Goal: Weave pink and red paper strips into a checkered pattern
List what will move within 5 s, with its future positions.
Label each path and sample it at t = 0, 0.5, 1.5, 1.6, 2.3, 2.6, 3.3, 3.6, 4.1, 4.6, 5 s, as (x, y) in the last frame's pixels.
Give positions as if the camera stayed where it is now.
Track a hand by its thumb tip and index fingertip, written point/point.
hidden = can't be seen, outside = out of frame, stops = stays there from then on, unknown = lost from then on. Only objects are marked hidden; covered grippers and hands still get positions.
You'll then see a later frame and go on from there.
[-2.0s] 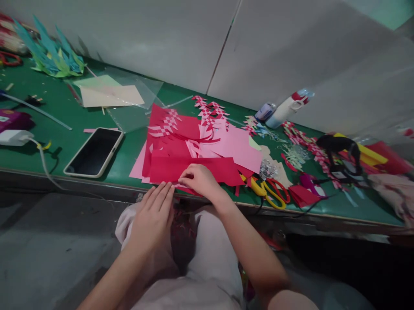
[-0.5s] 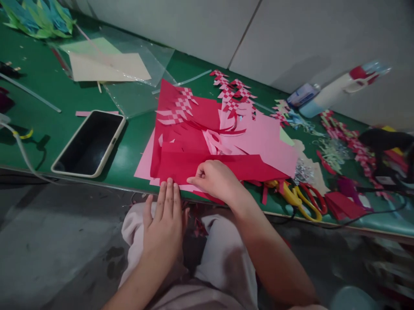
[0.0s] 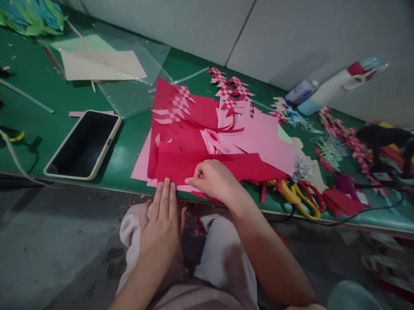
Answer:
left hand: (181, 208)/(176, 184) (182, 212)/(177, 187) (186, 207)/(185, 185) (186, 208)/(184, 185) (186, 207)/(181, 183) (187, 206)/(182, 182) (191, 208)/(188, 183) (189, 208)/(186, 184) (190, 208)/(188, 184) (193, 208)/(194, 186) (197, 208)/(207, 186)
right hand: (186, 180)/(197, 185) (187, 180)/(198, 185) (198, 182)/(205, 185) (206, 182)/(212, 184) (220, 186)/(219, 186) (220, 181)/(221, 184) (213, 186)/(220, 187) stops

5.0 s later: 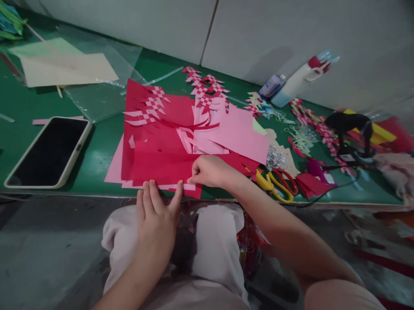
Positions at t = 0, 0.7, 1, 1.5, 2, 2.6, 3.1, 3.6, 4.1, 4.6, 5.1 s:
left hand: (176, 205)/(182, 183) (163, 205)/(152, 181) (182, 205)/(180, 183) (184, 204)/(183, 182) (183, 205)/(186, 182) (184, 201)/(197, 181) (188, 205)/(195, 181) (157, 209)/(142, 183) (184, 206)/(185, 185) (189, 206)/(194, 185) (190, 205)/(197, 184)
right hand: (190, 181)/(197, 183) (189, 182)/(198, 182) (189, 182)/(196, 183) (207, 181)/(209, 181) (208, 180)/(211, 181) (208, 181)/(209, 178) (202, 180)/(209, 181) (199, 182)/(205, 182) (197, 182)/(203, 182) (216, 182)/(219, 184) (214, 180)/(222, 180)

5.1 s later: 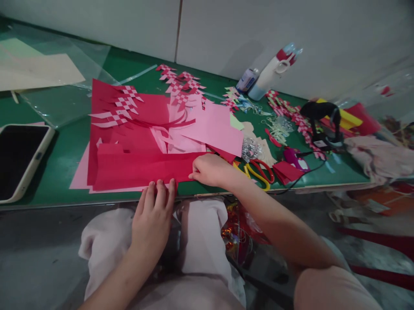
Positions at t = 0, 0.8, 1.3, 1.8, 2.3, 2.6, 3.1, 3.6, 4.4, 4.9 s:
left hand: (165, 204)/(172, 182) (169, 198)/(186, 180) (180, 199)/(187, 180) (182, 199)/(192, 180) (160, 210)/(166, 199) (141, 218)/(150, 204) (138, 210)/(139, 188) (145, 206)/(144, 183) (149, 206)/(155, 183) (172, 201)/(174, 180)
right hand: (190, 176)/(199, 176) (193, 178)/(199, 177) (199, 177)/(207, 176) (199, 176)/(204, 172) (200, 177)/(205, 173) (199, 177)/(207, 176) (198, 177)/(206, 177) (197, 179)/(202, 177) (194, 177)/(202, 174) (194, 176)/(201, 173)

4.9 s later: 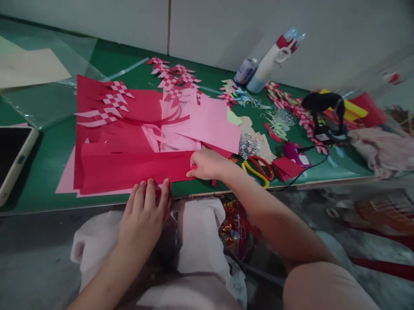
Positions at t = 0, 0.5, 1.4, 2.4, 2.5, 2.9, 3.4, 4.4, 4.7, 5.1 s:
left hand: (165, 202)/(167, 180) (180, 201)/(180, 180) (147, 197)/(152, 183) unknown

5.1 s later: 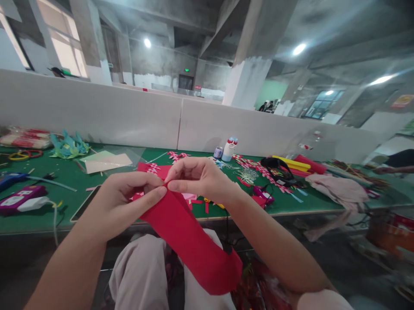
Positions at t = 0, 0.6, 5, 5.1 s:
long red paper strip: (188, 237) (199, 244) (190, 221) (190, 221)

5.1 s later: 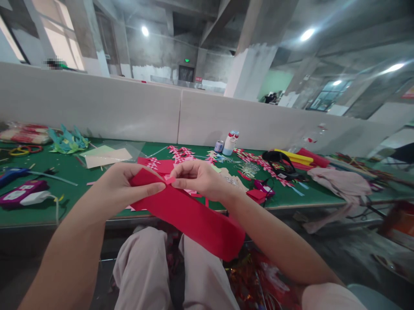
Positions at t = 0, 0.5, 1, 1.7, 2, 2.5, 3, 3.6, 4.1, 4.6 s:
long red paper strip: (188, 215) (184, 214) (176, 211) (173, 232) (177, 234) (178, 231) (180, 233) (181, 234) (173, 230) (173, 227)
left hand: (165, 185)/(159, 191) (158, 178)/(153, 178) (149, 181)/(155, 181) (159, 183)/(155, 182) (158, 183)/(155, 180) (156, 182)/(153, 179) (153, 181)/(150, 180) (151, 180)/(149, 177) (153, 179)/(152, 180) (157, 183)/(154, 182)
right hand: (171, 184)/(172, 182) (171, 187)/(171, 181) (163, 180)/(166, 177) (158, 190)/(163, 183) (157, 191)/(165, 183) (160, 188)/(164, 180) (161, 191)/(165, 183) (162, 192)/(164, 185) (162, 192)/(163, 185) (164, 184)/(166, 182)

